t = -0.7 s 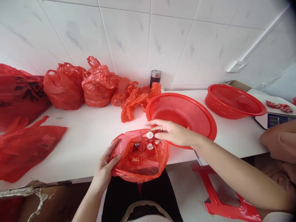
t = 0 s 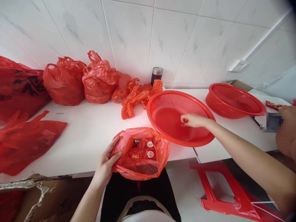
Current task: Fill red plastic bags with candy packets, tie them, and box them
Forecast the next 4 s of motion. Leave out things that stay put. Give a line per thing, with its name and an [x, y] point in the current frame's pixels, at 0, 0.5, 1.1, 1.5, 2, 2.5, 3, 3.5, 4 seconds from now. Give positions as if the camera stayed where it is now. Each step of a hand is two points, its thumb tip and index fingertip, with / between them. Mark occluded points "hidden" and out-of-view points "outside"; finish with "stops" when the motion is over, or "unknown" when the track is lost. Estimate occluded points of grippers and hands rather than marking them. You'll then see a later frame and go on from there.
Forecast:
red plastic bag: [141, 154] [140, 153] [140, 153] [139, 156] [135, 136] [155, 175] [136, 174] [134, 161] [141, 150]
red plastic colander: [181, 118] [181, 118] [191, 110] [241, 96] stops
red and gold candy packet: [184, 124] [156, 129] [133, 151] [133, 151] hidden hidden hidden hidden hidden
left hand: [121, 150]/[119, 136] [121, 150]/[119, 137] [117, 149]/[111, 136] [116, 156]/[115, 155] [64, 84]/[72, 97] [79, 100]/[103, 103] [153, 132]/[144, 138] [139, 140]/[145, 144] [129, 131]/[146, 118]
right hand: [182, 126]/[183, 124] [159, 129]/[156, 128] [169, 134]/[164, 132] [159, 146]/[158, 146] [201, 99]/[203, 93] [201, 108]/[205, 102] [142, 125]/[136, 117] [151, 129]/[142, 122] [141, 129]/[136, 127]

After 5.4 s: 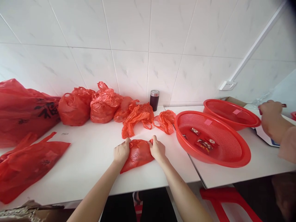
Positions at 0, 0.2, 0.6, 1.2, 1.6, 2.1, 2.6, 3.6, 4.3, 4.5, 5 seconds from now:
red plastic bag: [138, 154] [138, 154] [138, 151] [141, 152] [87, 153] [60, 153] stops
red plastic bag: [165, 121] [165, 121] [165, 121] [165, 121] [165, 121] [165, 121] [147, 153] [148, 163] [148, 161] [146, 163] [148, 166]
left hand: [127, 144]/[129, 143] [127, 144]/[129, 142] [122, 148]/[122, 145] [139, 148]/[140, 142] [87, 144]/[86, 143] [124, 158]/[125, 153] [140, 154]/[143, 155] [140, 166]/[142, 162] [130, 165]/[138, 161] [126, 161]/[130, 150] [129, 163]/[131, 152]
right hand: [150, 142]/[151, 142] [150, 140]/[152, 141] [156, 137]/[156, 140] [157, 137]/[157, 138] [157, 138]/[159, 136] [161, 134]/[160, 130] [141, 175]/[136, 169] [146, 163]/[145, 156] [156, 164]/[153, 155] [157, 184]/[156, 176] [187, 150]/[186, 144]

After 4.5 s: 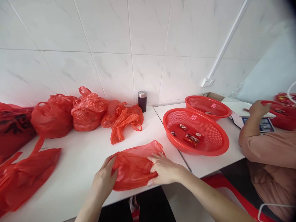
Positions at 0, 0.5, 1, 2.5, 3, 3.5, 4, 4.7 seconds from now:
red plastic bag: [136, 166] [138, 170] [140, 179] [133, 174] [130, 176] [133, 170] [133, 170] [129, 172]
red plastic colander: [196, 132] [196, 132] [196, 132] [196, 132] [196, 132] [193, 130] [192, 131] [175, 139]
bunch of dark and gold candy packets: [191, 139] [189, 144] [187, 150] [141, 169] [138, 175] [129, 169] stops
red and white candy packet: [183, 127] [183, 127] [183, 127] [183, 127] [183, 127] [183, 127] [183, 127] [180, 135]
left hand: [115, 168]/[119, 156] [119, 170]/[120, 158] [121, 175]/[113, 160] [110, 179]/[111, 177] [106, 175]/[107, 175] [107, 175]/[109, 165] [109, 174]/[108, 164] [109, 178]/[105, 164]
right hand: [148, 186]/[148, 178] [175, 147]/[174, 142] [185, 155]/[181, 146] [141, 155]/[136, 152] [140, 169]/[144, 156] [159, 132]/[157, 130] [169, 137]/[169, 129] [178, 134]/[175, 134]

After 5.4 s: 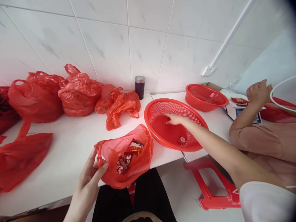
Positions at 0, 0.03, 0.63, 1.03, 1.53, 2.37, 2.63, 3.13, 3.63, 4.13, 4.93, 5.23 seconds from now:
red plastic bag: [125, 157] [125, 156] [126, 156] [125, 156] [125, 157] [114, 161] [114, 163] [111, 152] [107, 129] [111, 156] [124, 147] [123, 151]
small dark candy packet: [168, 121] [169, 122] [149, 127] [124, 162] [124, 162] hidden hidden hidden hidden hidden hidden hidden
red candy with round white label: [183, 139] [183, 139] [183, 139] [182, 141] [157, 124] [124, 155] [124, 155] hidden hidden hidden hidden hidden
left hand: [108, 160]/[97, 146] [108, 160]/[97, 146] [105, 160]/[94, 147] [103, 162]/[93, 149] [102, 163]/[92, 149] [75, 162]/[76, 151] [82, 168]/[84, 161] [58, 124]/[61, 127] [52, 93]/[54, 95] [123, 113]/[124, 121] [114, 123]/[121, 120] [110, 132]/[117, 129]
right hand: [212, 94]/[208, 100] [229, 85]/[219, 97] [150, 129]/[142, 118] [176, 139]/[173, 135] [163, 123]/[161, 119] [146, 152]/[142, 146] [143, 144]/[142, 140] [146, 102]/[145, 99] [151, 83]/[152, 79] [108, 116]/[105, 105] [120, 120]/[115, 121] [132, 122]/[136, 126]

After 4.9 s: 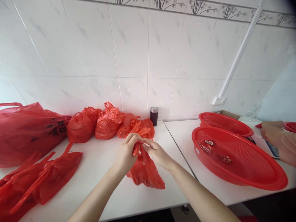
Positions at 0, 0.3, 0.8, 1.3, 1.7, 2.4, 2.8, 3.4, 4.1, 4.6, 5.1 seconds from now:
red plastic bag: [144, 168] [142, 174] [138, 167] [142, 163] [143, 163] [142, 164] [143, 167] [83, 167] [78, 173] stops
red plastic bag: [141, 129] [141, 129] [141, 129] [141, 129] [141, 129] [141, 129] [141, 129] [141, 129] [149, 151] [148, 153] [145, 157]
left hand: [136, 146]/[142, 144] [132, 154]/[137, 152] [127, 157]/[131, 159] [130, 153]/[132, 155] [131, 153]/[134, 152] [127, 155]/[130, 160] [135, 154]/[135, 150] [99, 148]/[94, 144] [138, 165]/[141, 164] [138, 160]/[137, 155] [117, 166]/[116, 165]
right hand: [142, 144]/[137, 144] [150, 146]/[153, 151] [145, 156]/[148, 156] [155, 153]/[155, 153] [155, 153]/[155, 153] [160, 150]/[159, 150] [156, 152]/[155, 151] [156, 149]/[156, 150] [154, 150]/[153, 151] unknown

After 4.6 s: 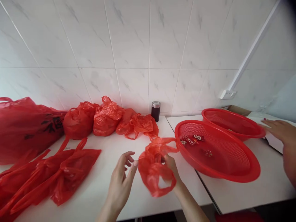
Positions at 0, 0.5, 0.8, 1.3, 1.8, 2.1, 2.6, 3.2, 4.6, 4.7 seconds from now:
red plastic bag: [146, 158] [140, 164] [150, 171] [153, 191] [144, 183] [148, 184] [154, 186] [158, 177] [153, 180] [152, 180]
red polka-dot candy packet: [191, 141] [191, 141] [191, 141] [191, 141] [191, 141] [191, 141] [191, 141] [188, 139] [152, 176] [152, 176]
dark brown candy packet: [184, 142] [184, 142] [184, 142] [184, 142] [184, 142] [184, 142] [184, 142] [185, 139] [148, 190] [148, 190]
red patterned candy packet: [208, 153] [208, 153] [208, 153] [208, 153] [208, 153] [208, 153] [208, 153] [208, 153] [208, 153] [197, 146]
left hand: [136, 162]/[136, 156] [114, 167]/[113, 166] [128, 171]/[123, 162] [137, 163]/[138, 164] [118, 177]/[121, 175] [121, 187]/[129, 170] [131, 186]/[133, 168] [136, 177]/[138, 163] [137, 183]/[131, 167] [137, 183]/[130, 167]

